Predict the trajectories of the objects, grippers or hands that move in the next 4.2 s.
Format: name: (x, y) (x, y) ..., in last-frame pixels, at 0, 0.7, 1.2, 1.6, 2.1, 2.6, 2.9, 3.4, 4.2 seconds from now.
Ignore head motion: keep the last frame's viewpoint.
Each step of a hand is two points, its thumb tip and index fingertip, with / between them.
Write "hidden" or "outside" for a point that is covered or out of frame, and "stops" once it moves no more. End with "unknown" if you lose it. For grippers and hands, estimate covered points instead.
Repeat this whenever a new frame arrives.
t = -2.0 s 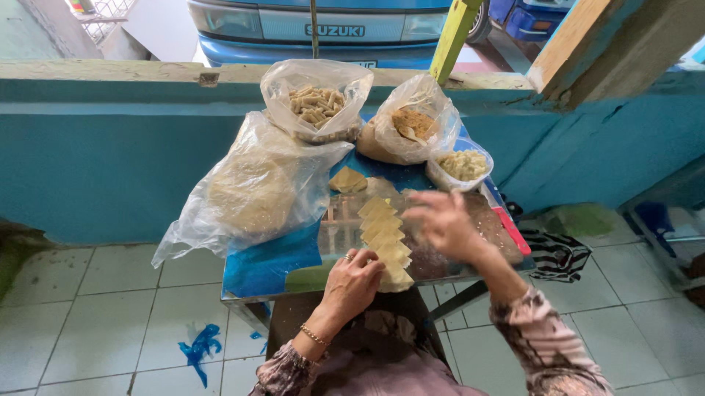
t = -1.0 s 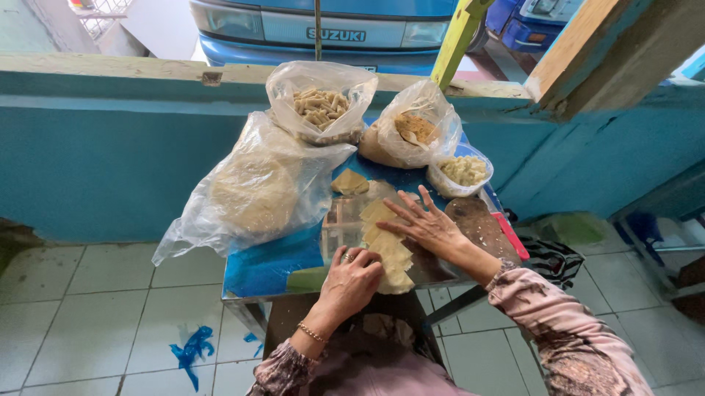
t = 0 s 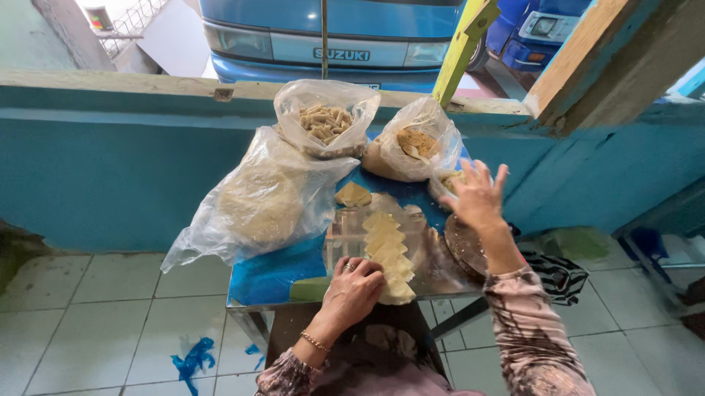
right hand: (444, 200)/(454, 184) (473, 206)/(475, 201) (475, 209)/(478, 196) (476, 205)/(477, 194) (422, 228)/(394, 211) (404, 216)/(387, 201) (417, 252)/(394, 236) (434, 277)/(415, 260) (387, 229)/(384, 204)

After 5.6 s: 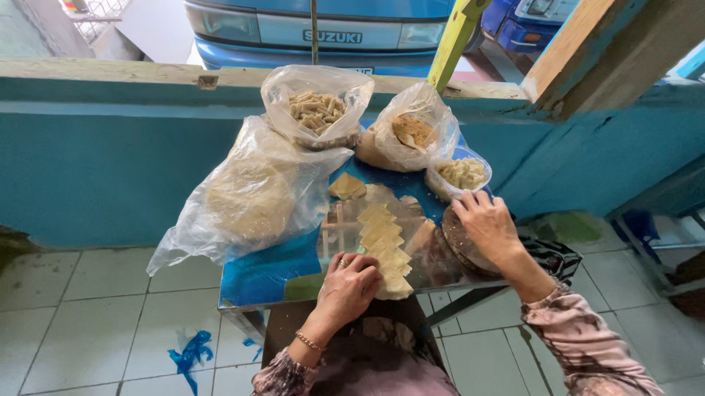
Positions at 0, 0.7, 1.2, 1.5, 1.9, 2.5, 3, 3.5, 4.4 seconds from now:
small white spoon: (411, 141) (420, 144) (425, 145) (424, 144) (417, 257) (397, 285) (393, 285) (395, 286) hidden
left hand: (378, 282)/(375, 280) (375, 290)/(377, 286) (376, 285)/(376, 281) (376, 285)/(374, 280) (370, 307)/(370, 290) (378, 297)/(370, 290) (379, 297)/(369, 289) (381, 297)/(371, 284) (384, 298)/(376, 282)
right hand: (470, 211)/(459, 198) (421, 133)/(420, 135) (439, 138)/(436, 141) (437, 145)/(433, 147) (435, 255)/(431, 253) (420, 294)/(412, 280) (420, 297)/(407, 280) (426, 298)/(412, 282) (415, 143)/(420, 128)

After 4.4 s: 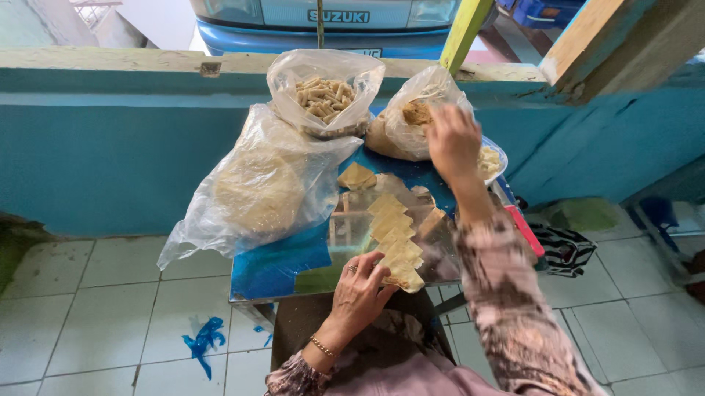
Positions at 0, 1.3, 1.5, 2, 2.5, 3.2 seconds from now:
square yellow pastry wrapper: (405, 279) (401, 278) (399, 279) (390, 273) (393, 275) (397, 277)
left hand: (394, 288)/(386, 272) (393, 287)/(384, 275) (392, 286)/(384, 276) (363, 276)/(360, 269) (387, 281)/(373, 274) (391, 285)/(389, 280)
right hand: (426, 130)/(431, 114) (411, 288)/(417, 274) (404, 294)/(409, 278) (402, 292)/(400, 278) stops

